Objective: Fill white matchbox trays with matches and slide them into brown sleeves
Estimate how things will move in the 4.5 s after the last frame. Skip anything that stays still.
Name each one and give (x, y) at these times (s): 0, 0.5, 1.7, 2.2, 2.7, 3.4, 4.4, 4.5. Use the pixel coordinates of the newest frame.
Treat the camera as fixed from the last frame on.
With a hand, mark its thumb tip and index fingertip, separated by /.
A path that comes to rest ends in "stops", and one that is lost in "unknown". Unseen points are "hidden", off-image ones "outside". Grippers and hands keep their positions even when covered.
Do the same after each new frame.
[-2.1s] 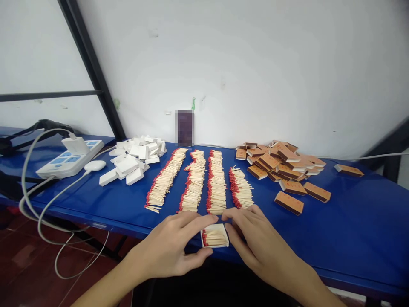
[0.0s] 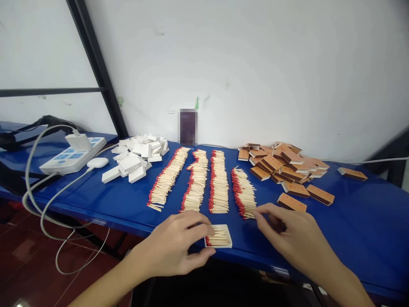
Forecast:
white matchbox tray: (218, 236) (218, 236) (232, 234) (233, 236) (233, 237) (233, 237) (232, 235) (232, 233)
left hand: (210, 248)/(214, 240) (211, 248)/(215, 240) (226, 246)/(236, 218) (225, 246)/(231, 234) (227, 249)/(234, 233) (226, 248)/(236, 226) (225, 245)/(238, 223) (223, 241)/(239, 224)
right hand: (254, 214)/(254, 221) (259, 221)/(260, 225) (240, 231)/(238, 238) (256, 217)/(249, 217) (252, 219)/(249, 225) (261, 217)/(260, 217) stops

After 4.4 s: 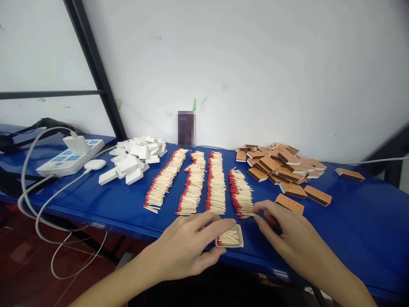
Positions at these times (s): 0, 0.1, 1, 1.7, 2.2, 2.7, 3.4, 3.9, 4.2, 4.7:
right hand: (256, 216)/(254, 217) (257, 216)/(254, 216) (254, 217)/(254, 223) (248, 226)/(249, 234) (253, 225)/(253, 233) (250, 225)/(242, 223) (254, 224)/(253, 230) (252, 218)/(246, 223) (252, 216)/(246, 220) (253, 218)/(249, 220)

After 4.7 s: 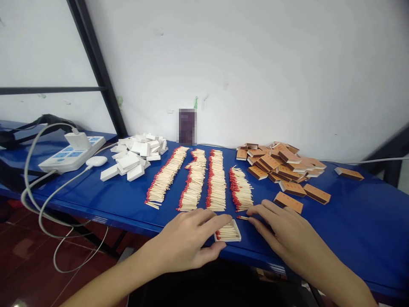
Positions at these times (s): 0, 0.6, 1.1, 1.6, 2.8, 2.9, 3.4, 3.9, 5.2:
red-tipped match: (245, 218) (229, 226) hidden hidden hidden hidden hidden hidden hidden
left hand: (219, 241)/(230, 221) (219, 240)/(231, 216) (222, 242)/(226, 232) (220, 241)/(233, 217) (221, 243)/(234, 216) (221, 242)/(234, 217) (220, 242)/(232, 218) (221, 242)/(231, 219) (221, 242)/(235, 216)
right hand: (252, 215)/(248, 217) (242, 228)/(237, 236) (253, 212)/(252, 216) (244, 223)/(241, 232) (242, 223)/(241, 231) (238, 228)/(234, 236) (252, 212)/(249, 214) (251, 211)/(248, 215) (235, 232)/(234, 242)

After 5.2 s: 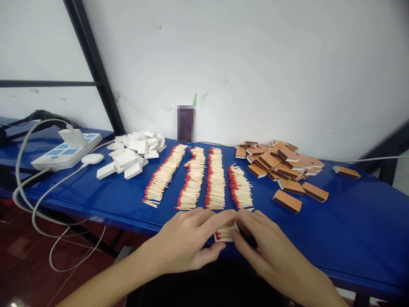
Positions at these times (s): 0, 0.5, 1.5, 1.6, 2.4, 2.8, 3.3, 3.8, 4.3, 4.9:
red-tipped match: hidden hidden hidden hidden hidden (245, 207) (239, 216) hidden hidden hidden
left hand: (221, 240)/(235, 214) (222, 241)/(230, 226) (223, 241)/(228, 226) (223, 241)/(227, 230) (221, 242)/(231, 225) (220, 241)/(230, 226) (221, 241)/(234, 212) (222, 242)/(230, 224) (222, 242)/(223, 235) (222, 242)/(227, 234)
right hand: (235, 231)/(234, 240) (249, 217)/(249, 223) (252, 210)/(250, 214) (251, 211)/(251, 218) (245, 216)/(242, 218) (251, 208)/(249, 210) (245, 218)/(241, 221) (247, 217)/(244, 221) (236, 223)/(233, 232) (234, 216)/(238, 222)

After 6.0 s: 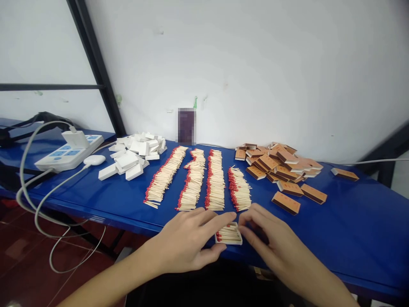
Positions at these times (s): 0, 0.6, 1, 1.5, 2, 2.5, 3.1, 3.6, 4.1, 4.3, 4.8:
red-tipped match: hidden hidden hidden hidden (244, 212) (237, 224) hidden hidden hidden hidden hidden
red-tipped match: hidden hidden hidden hidden hidden hidden (242, 206) (243, 208) (237, 219) hidden hidden
left hand: (221, 242)/(234, 216) (223, 245)/(227, 234) (223, 245)/(228, 231) (223, 243)/(230, 219) (222, 244)/(225, 234) (223, 245)/(229, 224) (220, 242)/(232, 231) (221, 243)/(230, 233) (221, 240)/(233, 212) (221, 242)/(228, 226) (224, 245)/(231, 230)
right hand: (242, 223)/(242, 234) (249, 209)/(247, 212) (248, 209)/(242, 209) (243, 220)/(236, 226) (251, 212)/(248, 215) (246, 224)/(244, 231) (250, 208)/(245, 209) (248, 208)/(243, 212) (246, 219)/(242, 227) (232, 231)/(228, 242) (249, 212)/(247, 216)

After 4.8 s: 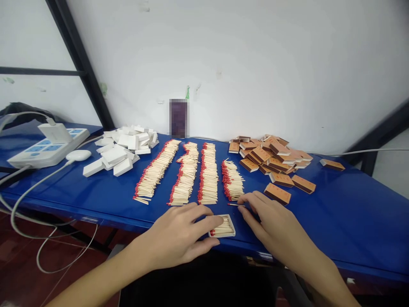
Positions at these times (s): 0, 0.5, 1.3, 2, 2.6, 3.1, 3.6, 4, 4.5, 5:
brown matchbox sleeve: (277, 194) (277, 194) (277, 194) (277, 194) (277, 194) (250, 231) (243, 227) (235, 232) (224, 230) (222, 228)
red-tipped match: (236, 205) (219, 220) hidden hidden hidden hidden hidden hidden hidden hidden
left hand: (216, 239)/(223, 224) (214, 237)/(214, 222) (216, 238)/(218, 221) (216, 238)/(221, 219) (216, 238)/(226, 219) (215, 239)/(225, 220) (214, 238)/(225, 220) (217, 244)/(225, 220) (223, 257)/(196, 236) (221, 254)/(202, 237)
right hand: (241, 205)/(240, 208) (231, 229)/(229, 241) (244, 201)/(243, 204) (230, 222)/(224, 230) (272, 198)/(270, 192) (256, 242)/(247, 230) (247, 237)/(239, 226) (235, 242)/(228, 231) (223, 242)/(217, 231) (220, 241)/(213, 232)

